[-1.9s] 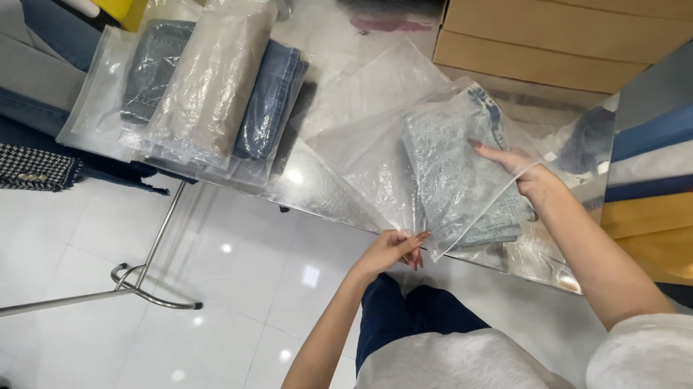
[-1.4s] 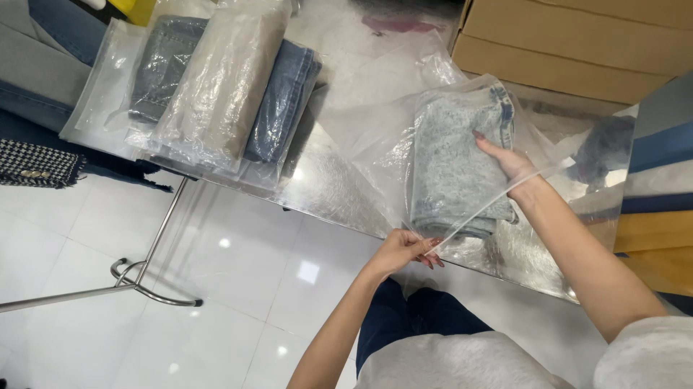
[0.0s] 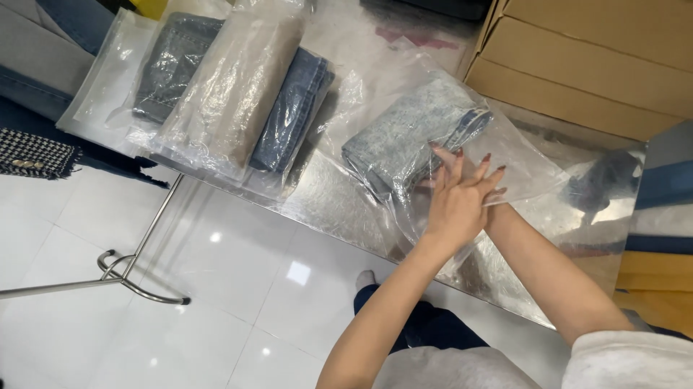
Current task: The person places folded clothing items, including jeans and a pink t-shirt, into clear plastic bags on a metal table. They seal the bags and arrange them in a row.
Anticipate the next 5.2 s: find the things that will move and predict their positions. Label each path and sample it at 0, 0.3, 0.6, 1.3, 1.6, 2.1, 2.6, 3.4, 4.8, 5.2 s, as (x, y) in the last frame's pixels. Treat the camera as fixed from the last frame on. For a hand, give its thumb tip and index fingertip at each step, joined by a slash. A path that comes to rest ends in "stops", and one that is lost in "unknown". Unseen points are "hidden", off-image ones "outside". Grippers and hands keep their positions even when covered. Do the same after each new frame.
folded light acid-wash jeans: (415, 135) (415, 142) (412, 142) (401, 132) (391, 116) (388, 116) (376, 112) (393, 137) (413, 159) (416, 167)
clear plastic zip bag: (444, 157) (438, 165) (443, 168) (442, 191) (441, 185) (440, 187) (428, 185) (437, 208) (449, 202) (440, 211)
left hand: (486, 201)/(502, 173) (496, 214)/(524, 202) (516, 234)/(540, 223) (407, 240)/(406, 241) (397, 246)/(397, 249) (389, 246)/(394, 245) (368, 209)/(366, 218) (353, 223)/(356, 225) (325, 157)/(332, 163) (329, 169)/(327, 178)
right hand: (424, 148)/(433, 154) (431, 160)/(437, 154) (430, 185)/(427, 155) (407, 161)/(422, 143) (392, 143)/(410, 129) (431, 151)/(435, 138) (567, 220)/(557, 227) (522, 218)/(508, 207) (509, 138)/(502, 137) (513, 148)/(502, 152)

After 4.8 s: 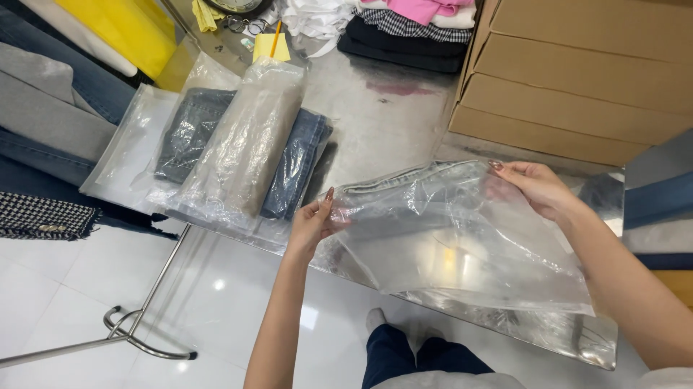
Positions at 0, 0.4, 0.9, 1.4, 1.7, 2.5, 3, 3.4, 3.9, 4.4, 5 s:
folded light acid-wash jeans: (412, 194) (415, 202) (417, 207) (415, 186) (410, 140) (395, 133) (412, 138) (427, 198) (427, 206) (438, 220) (439, 228)
clear plastic zip bag: (449, 232) (442, 242) (422, 238) (417, 216) (417, 172) (406, 156) (412, 144) (424, 201) (419, 209) (430, 211) (430, 216)
left hand: (331, 199)/(337, 204) (335, 210)/(333, 219) (329, 212)/(336, 213) (316, 192)/(322, 189) (309, 170)/(318, 167) (292, 162)/(303, 160) (325, 201)/(314, 187) (368, 259)/(380, 272) (325, 241)/(335, 245) (380, 182)/(372, 176) (385, 185)/(383, 189)
right hand: (497, 170)/(490, 170) (502, 179)/(493, 182) (507, 188)/(497, 195) (505, 156)/(494, 164) (517, 93)/(503, 110) (484, 83)/(477, 91) (512, 105)/(500, 104) (515, 180)/(516, 196) (511, 172)/(506, 171) (397, 185)/(398, 187) (388, 212)/(397, 202)

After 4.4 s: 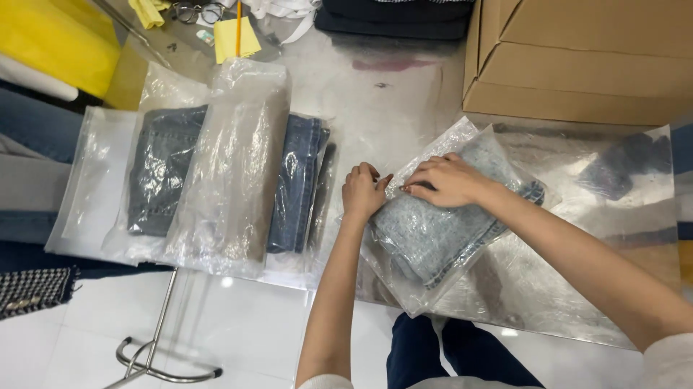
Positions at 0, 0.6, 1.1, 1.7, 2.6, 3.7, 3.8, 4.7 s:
folded light acid-wash jeans: (455, 214) (456, 221) (457, 232) (453, 236) (454, 231) (456, 238) stops
left hand: (385, 181)/(375, 176) (390, 184)/(388, 188) (398, 179)/(388, 182) (410, 163)/(405, 164) (380, 191)/(372, 190) (401, 179)/(395, 179) (402, 179)/(395, 178) (386, 196)/(378, 185)
right hand: (410, 190)/(409, 190) (403, 221)/(408, 201) (397, 197)/(411, 201) (437, 184)/(446, 186) (378, 229)/(383, 232) (411, 208)/(422, 207) (414, 212)/(427, 209) (418, 203)/(422, 205)

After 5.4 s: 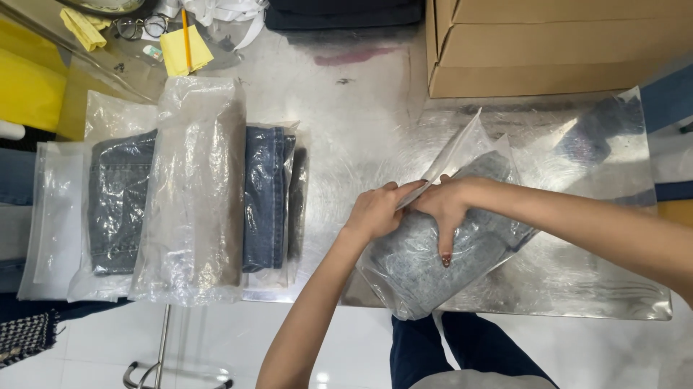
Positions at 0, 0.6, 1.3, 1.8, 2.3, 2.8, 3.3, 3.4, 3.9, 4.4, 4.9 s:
folded light acid-wash jeans: (446, 238) (460, 233) (448, 234) (448, 227) (446, 225) (452, 225) (454, 226) (455, 226) (451, 232) stops
clear plastic zip bag: (444, 225) (460, 230) (445, 233) (445, 228) (443, 226) (449, 226) (451, 227) (452, 227) (448, 233) stops
left hand: (398, 210)/(421, 182) (410, 215)/(409, 216) (356, 227)/(368, 237) (353, 255)/(342, 259) (350, 250)/(339, 259) (359, 255)/(345, 261) (353, 253)/(353, 258) (352, 254)/(353, 258) (345, 250)/(347, 258) (408, 188)/(384, 175) (452, 211)/(415, 205)
right hand: (444, 261)/(407, 212) (463, 277)/(429, 215) (445, 256)/(415, 204) (461, 107)/(464, 112) (487, 147)/(492, 154) (496, 144)/(500, 148) (498, 148)/(491, 146) (504, 150)/(492, 146) (511, 167)/(495, 162) (549, 181)/(557, 212) (481, 252)/(471, 255)

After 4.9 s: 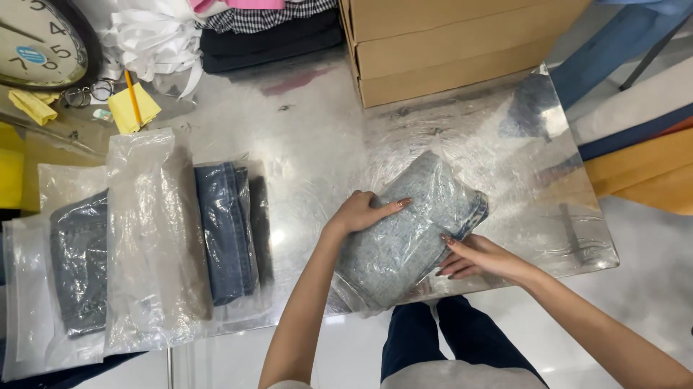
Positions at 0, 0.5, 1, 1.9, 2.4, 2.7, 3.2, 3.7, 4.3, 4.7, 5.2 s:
folded light acid-wash jeans: (412, 229) (400, 211) (371, 186) (64, 249) (77, 238) (95, 232) stops
clear plastic zip bag: (409, 231) (397, 215) (370, 191) (65, 255) (76, 244) (94, 237) stops
left hand: (408, 206)/(379, 207) (348, 195)/(356, 206) (343, 180)/(326, 190) (15, 233)/(68, 236) (26, 224)/(71, 228) (44, 217)/(74, 223) (48, 272)/(72, 259) (17, 337)/(48, 320) (140, 322)/(117, 303) (134, 313)/(134, 304) (128, 315)/(108, 302)
right hand: (446, 239)/(442, 243) (432, 196)/(432, 192) (381, 177)/(387, 159) (71, 245)/(116, 209) (73, 236)/(119, 209) (98, 230)/(142, 195) (168, 202)/(161, 179) (60, 314)/(26, 311) (120, 356)/(126, 329) (118, 351)/(124, 327) (129, 346)/(130, 329)

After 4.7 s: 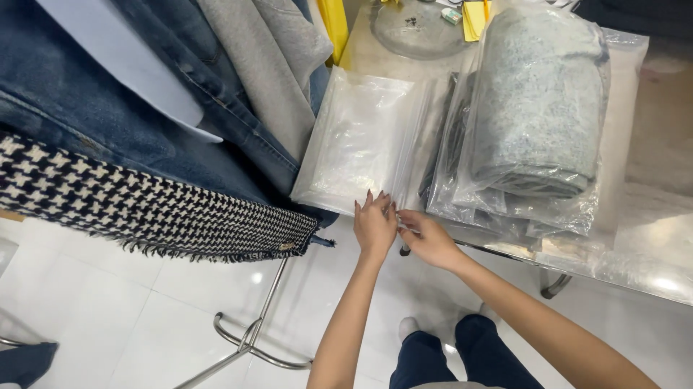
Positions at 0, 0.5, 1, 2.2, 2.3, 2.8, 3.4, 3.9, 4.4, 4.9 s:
clear plastic zip bag: (363, 140) (363, 140) (369, 158) outside outside outside (659, 242) (645, 224) stops
left hand: (395, 205)/(391, 197) (399, 203)/(383, 182) (399, 239)/(400, 222) outside outside outside (632, 136)/(599, 112) (688, 19)/(661, 21) (671, 39)/(658, 37) (650, 18)/(641, 13)
right hand: (399, 229)/(396, 212) (410, 230)/(403, 216) (392, 205)/(399, 228) outside outside outside outside outside outside outside

